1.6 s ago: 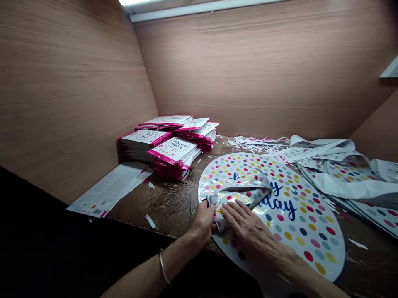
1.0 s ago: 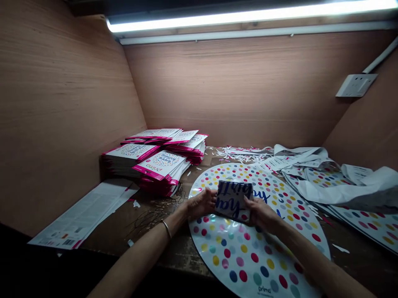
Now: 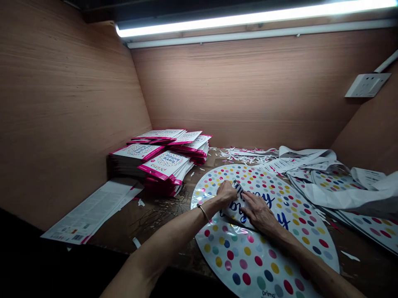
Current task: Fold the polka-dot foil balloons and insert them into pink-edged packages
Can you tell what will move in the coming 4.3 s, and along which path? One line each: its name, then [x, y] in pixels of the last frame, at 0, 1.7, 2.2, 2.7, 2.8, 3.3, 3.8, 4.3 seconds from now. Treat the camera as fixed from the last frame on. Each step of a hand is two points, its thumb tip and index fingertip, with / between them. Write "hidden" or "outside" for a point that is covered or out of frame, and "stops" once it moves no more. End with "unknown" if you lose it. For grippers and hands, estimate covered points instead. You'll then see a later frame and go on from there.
polka-dot foil birthday balloon: [238, 207] hidden [322, 221] [302, 218] [293, 218] [286, 216] [278, 218] [265, 215]
pink-edged balloon package: [90, 212] [209, 205] [233, 218] stops
left hand: [240, 192]/[238, 189] [165, 260]/[181, 236] [277, 258]/[263, 237] [283, 254]/[264, 233] [283, 257]/[268, 235] [283, 257]/[267, 235] [279, 253]/[271, 244] [280, 250]/[270, 241]

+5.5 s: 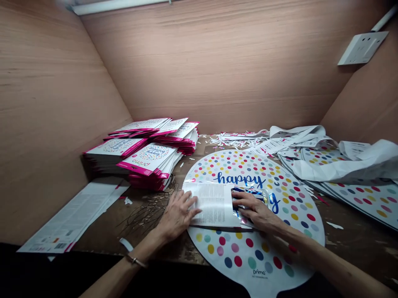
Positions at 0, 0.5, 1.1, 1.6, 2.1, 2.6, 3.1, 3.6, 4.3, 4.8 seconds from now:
polka-dot foil birthday balloon: [248, 205] [237, 211] hidden hidden hidden hidden hidden hidden hidden hidden
pink-edged balloon package: [210, 205] [213, 209] [214, 208] [208, 207] [207, 206] [211, 207] [215, 217] [212, 217] [213, 214] [205, 235]
left hand: [202, 204]/[200, 195] [202, 219]/[200, 194] [201, 216]/[200, 194] [239, 248]/[229, 209] [239, 251]/[228, 207] [236, 252]/[229, 211] [216, 288]/[215, 243] [204, 255]/[207, 257] [202, 234]/[204, 237] [199, 282]/[208, 265]
right hand: [240, 207]/[229, 206] [225, 220]/[223, 225] [228, 209]/[220, 210] [235, 214]/[231, 218] [235, 218]/[231, 218] [248, 171]/[248, 175] [235, 258]/[233, 228] [234, 251]/[232, 258] [231, 230]/[233, 234] [235, 275]/[218, 264]

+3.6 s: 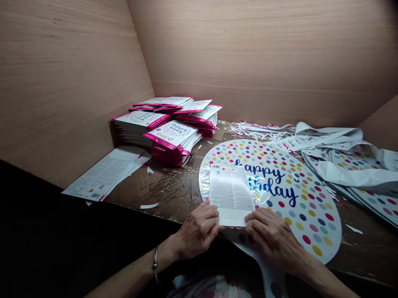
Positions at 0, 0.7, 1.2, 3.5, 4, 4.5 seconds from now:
pink-edged balloon package: [230, 196] [229, 194] [224, 210] [185, 202] [153, 146] [135, 114]
left hand: [222, 226]/[222, 229] [219, 210]/[220, 212] [219, 245]/[226, 235] [158, 153]/[154, 155] unknown
right hand: [251, 228]/[247, 233] [246, 211]/[247, 215] [253, 246]/[235, 235] [224, 182]/[218, 177] unknown

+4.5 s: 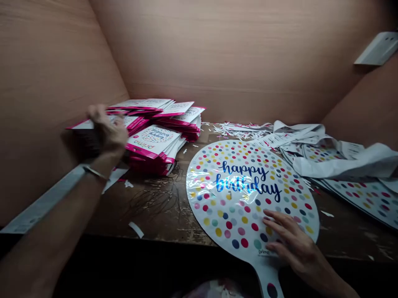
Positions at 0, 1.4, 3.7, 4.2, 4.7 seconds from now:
polka-dot foil birthday balloon: [251, 194] [253, 191] [275, 129] [270, 195] [241, 197]
right hand: [271, 240]/[263, 221] [309, 231]/[292, 221] [341, 178]/[327, 166] unknown

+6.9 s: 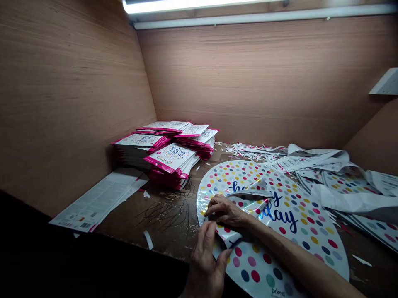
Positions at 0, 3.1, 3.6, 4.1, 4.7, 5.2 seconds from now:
polka-dot foil birthday balloon: [239, 214] hidden hidden [320, 217] [306, 214] [303, 215]
pink-edged balloon package: [95, 200] [98, 203] [186, 192] [242, 222] [234, 225] [233, 224]
left hand: [227, 246]/[221, 221] [101, 234]/[100, 223] [143, 251]/[160, 230] [275, 250]/[260, 228] [278, 248]/[259, 228] [280, 252]/[263, 230]

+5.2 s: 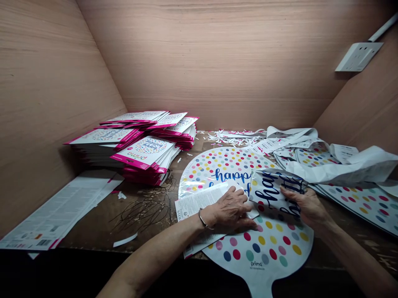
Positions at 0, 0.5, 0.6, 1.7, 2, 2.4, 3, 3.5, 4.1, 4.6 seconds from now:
polka-dot foil birthday balloon: [278, 193] [277, 193] [278, 193] [268, 215] [260, 213] [259, 216] hidden hidden hidden hidden
pink-edged balloon package: [211, 215] [212, 218] [213, 218] [220, 211] [222, 210] [224, 206] [224, 202] [223, 203] [220, 200] [224, 207]
left hand: [258, 231]/[243, 213] [261, 235]/[245, 212] [262, 235]/[244, 215] [267, 249]/[256, 235] [267, 253]/[257, 239] [211, 200]/[209, 185] [213, 206]/[211, 186] [243, 241]/[239, 214] [244, 249]/[240, 213] [229, 238]/[229, 226]
right hand: [279, 187]/[280, 186] [278, 187]/[279, 185] [279, 187]/[279, 185] [269, 200]/[266, 193] [265, 236]/[249, 225] [253, 228]/[238, 216] [241, 214]/[230, 208] [248, 214]/[241, 215] [247, 221]/[238, 217] [266, 169]/[259, 164]

